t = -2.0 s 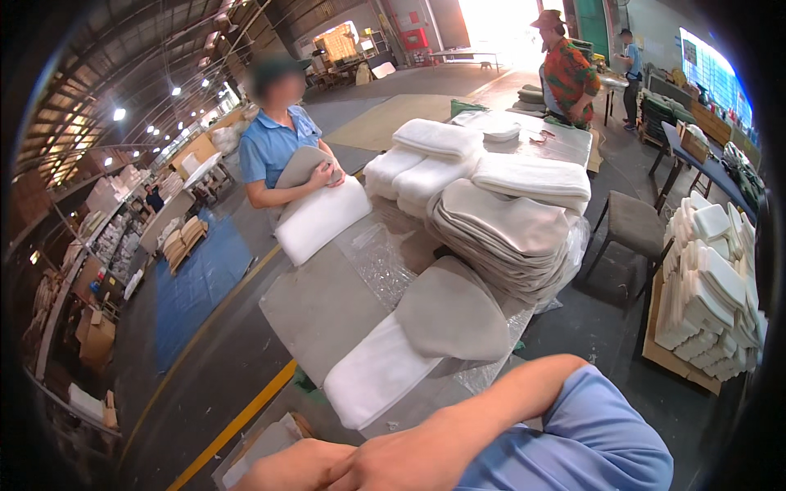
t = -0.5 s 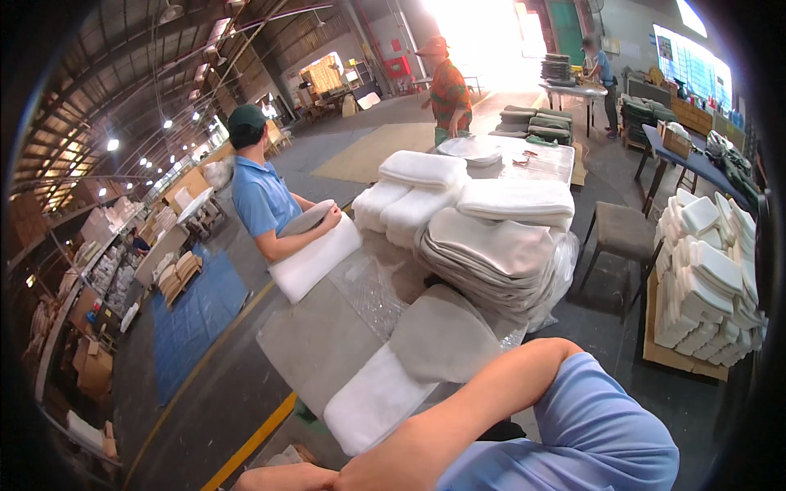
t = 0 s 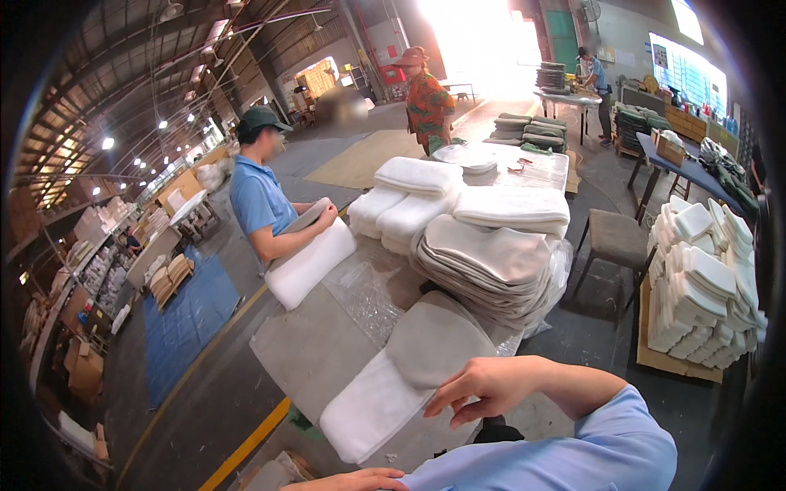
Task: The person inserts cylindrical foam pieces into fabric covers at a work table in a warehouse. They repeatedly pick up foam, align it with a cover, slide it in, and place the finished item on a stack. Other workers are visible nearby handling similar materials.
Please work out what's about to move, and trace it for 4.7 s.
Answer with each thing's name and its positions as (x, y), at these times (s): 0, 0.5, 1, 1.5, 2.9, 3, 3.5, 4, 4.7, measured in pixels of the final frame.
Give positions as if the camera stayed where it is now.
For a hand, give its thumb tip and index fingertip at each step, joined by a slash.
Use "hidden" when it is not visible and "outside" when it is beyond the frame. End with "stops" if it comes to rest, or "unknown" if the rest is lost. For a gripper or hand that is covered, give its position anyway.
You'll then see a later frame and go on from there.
grey fabric cover: (440, 338) (440, 338) (440, 338) (440, 338) (437, 329) (435, 322) (385, 262) (368, 293) (368, 293)
left hand: outside/(406, 486) (342, 444)/(344, 426) (383, 421)/(365, 405) (383, 426)/(365, 409) (439, 444)/(435, 433) (441, 440)/(438, 430) (430, 439)/(431, 431) (327, 449)/(324, 445) (333, 439)/(343, 441)
right hand: (454, 428)/(429, 417) (456, 450)/(446, 444) (459, 444)/(449, 435) (453, 447)/(442, 440) (468, 358)/(458, 349) (469, 341)/(458, 333) (396, 241)/(386, 225) (438, 322)/(437, 310) (434, 334)/(439, 336)

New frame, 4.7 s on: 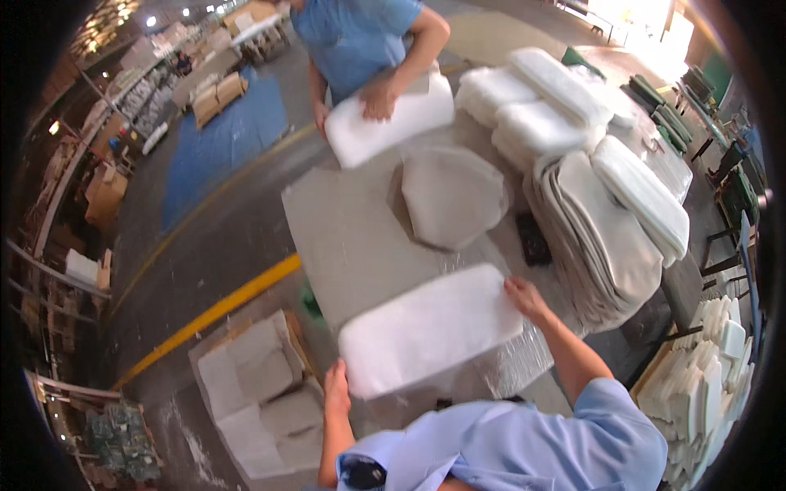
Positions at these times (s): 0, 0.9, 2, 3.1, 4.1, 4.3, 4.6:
white foam pad: (431, 329) (441, 360) (446, 373) (467, 365) (451, 380) stops
left hand: (340, 354)/(348, 354) (348, 388)/(356, 375) (337, 389)/(366, 377) (336, 372)/(363, 362) (347, 386)/(373, 377) stops
right hand: (503, 281)/(504, 282) (547, 312)/(519, 314) (551, 306)/(534, 323) (546, 317)/(526, 326) (547, 314)/(536, 328) stops

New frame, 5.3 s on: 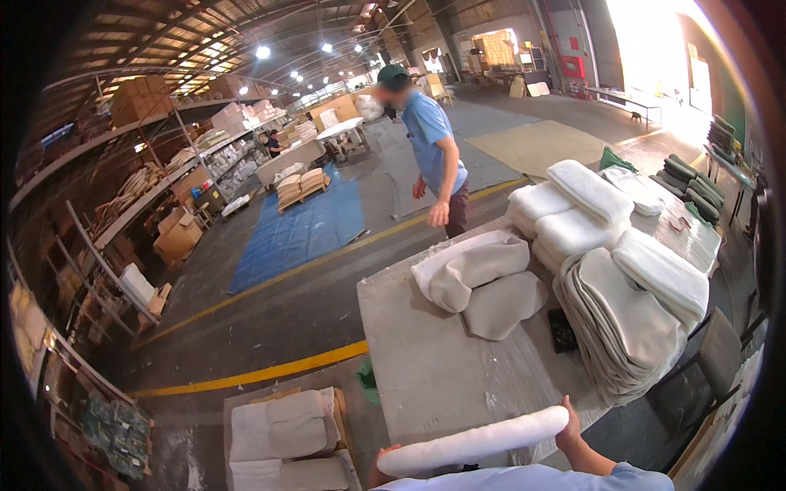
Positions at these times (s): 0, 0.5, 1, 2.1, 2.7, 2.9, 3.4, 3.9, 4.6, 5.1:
left hand: (375, 445)/(400, 444) (366, 444)/(396, 439) (377, 425)/(392, 434) (478, 452)/(472, 426) (424, 444)/(406, 423) (389, 440)/(372, 434) (385, 424)/(394, 432) (356, 431)/(382, 429) (465, 456)/(460, 425) (463, 462)/(460, 434)
right hand: (568, 393)/(555, 405) (574, 400)/(549, 411) (558, 399)/(550, 416) (480, 449)/(478, 419) (539, 388)/(554, 365) (549, 389)/(561, 379) (539, 384)/(540, 393) (567, 394)/(554, 403) (567, 381)/(568, 374) (598, 313)/(601, 310)

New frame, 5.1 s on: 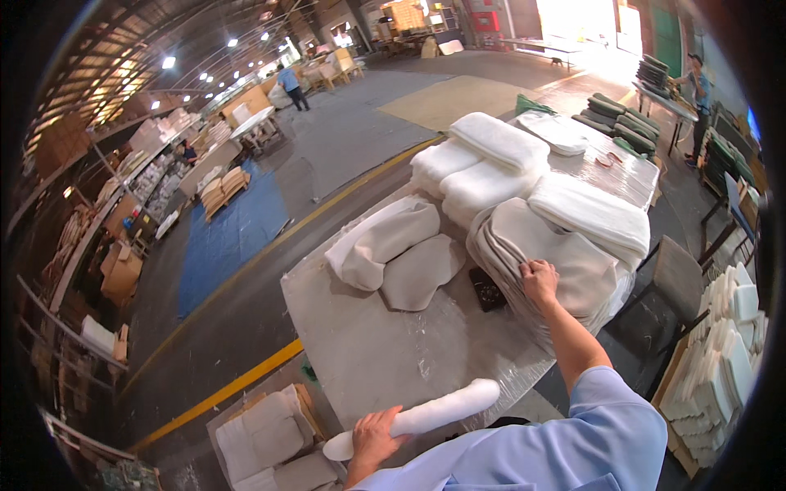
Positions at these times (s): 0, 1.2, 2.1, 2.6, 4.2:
white foam pad: (414, 420) (406, 423) (403, 430) (405, 430) (401, 437)
grey fabric cover: (421, 273) (413, 273) (424, 356) (445, 354) (438, 361)
left hand: (412, 434)/(400, 408) (419, 434)/(406, 402) (418, 433)/(410, 405) (420, 432)/(414, 409) (419, 436)/(417, 415)
right hand: (522, 263)/(526, 259) (433, 289)/(420, 281) (457, 298)/(450, 288) (481, 313)/(472, 300) (483, 305)/(479, 296)

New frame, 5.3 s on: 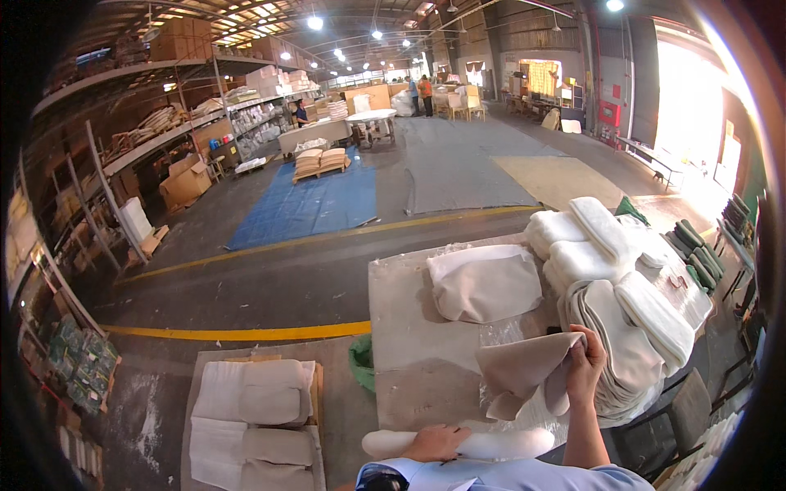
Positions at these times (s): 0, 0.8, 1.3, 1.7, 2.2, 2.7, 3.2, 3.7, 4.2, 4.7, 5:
grey fabric cover: (528, 372) (517, 370) (486, 364) (484, 372) (459, 390) (475, 379) (479, 368) (434, 386) (452, 381) (455, 366) (463, 348)
left hand: (454, 454)/(464, 435) (468, 447)/(468, 411) (453, 375)/(419, 339) (412, 358)/(404, 336) (437, 343)/(434, 322) (410, 352)/(407, 321) (479, 393)/(471, 369) (424, 372)/(419, 380) (451, 362)/(450, 364) (426, 362)/(425, 345) (468, 370)/(471, 351)
right hand: (576, 337)/(572, 331) (555, 339)/(551, 326) (525, 346)/(520, 329) (553, 329)/(551, 309) (460, 377)/(461, 357) (492, 340)/(485, 339) (486, 335)/(480, 333) (476, 355)/(477, 337) (453, 375)/(456, 331) (502, 334)/(492, 322) (483, 319)/(483, 306)

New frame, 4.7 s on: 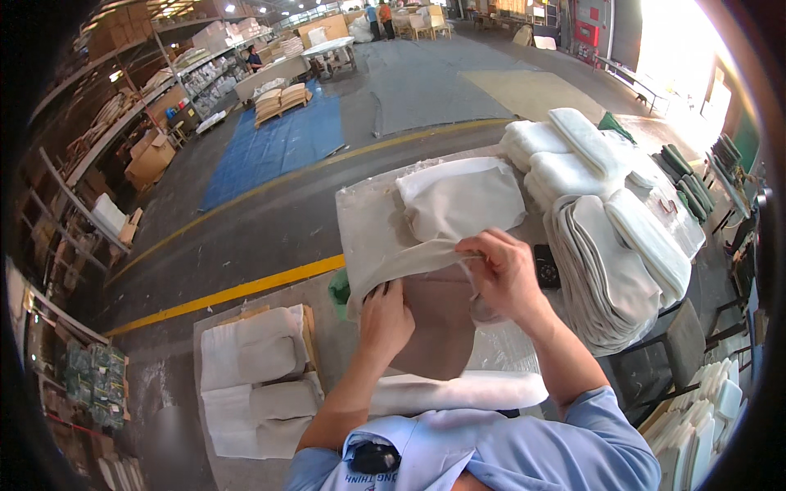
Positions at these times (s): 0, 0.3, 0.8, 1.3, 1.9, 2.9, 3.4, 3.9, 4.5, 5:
grey fabric cover: (426, 301) (434, 278) (456, 287) (444, 292) (455, 294) (528, 288) (498, 294) (539, 361) (493, 367) (496, 364)
left hand: (395, 297)/(392, 277) (445, 302)/(446, 278) (436, 287)/(451, 269) (390, 264)/(399, 253) (464, 324)/(476, 297) (422, 372)/(425, 340) (435, 302)/(470, 282) (472, 382)/(497, 374) (431, 366)/(447, 368) (422, 365)/(440, 360)
right hand: (475, 260)/(462, 247) (451, 244)/(449, 228) (478, 286)/(473, 263) (522, 284)/(527, 271) (517, 275)/(510, 251) (571, 283)/(567, 271) (553, 283)/(552, 260) (615, 349)/(622, 323) (417, 346)/(429, 348) (429, 353)/(434, 362)

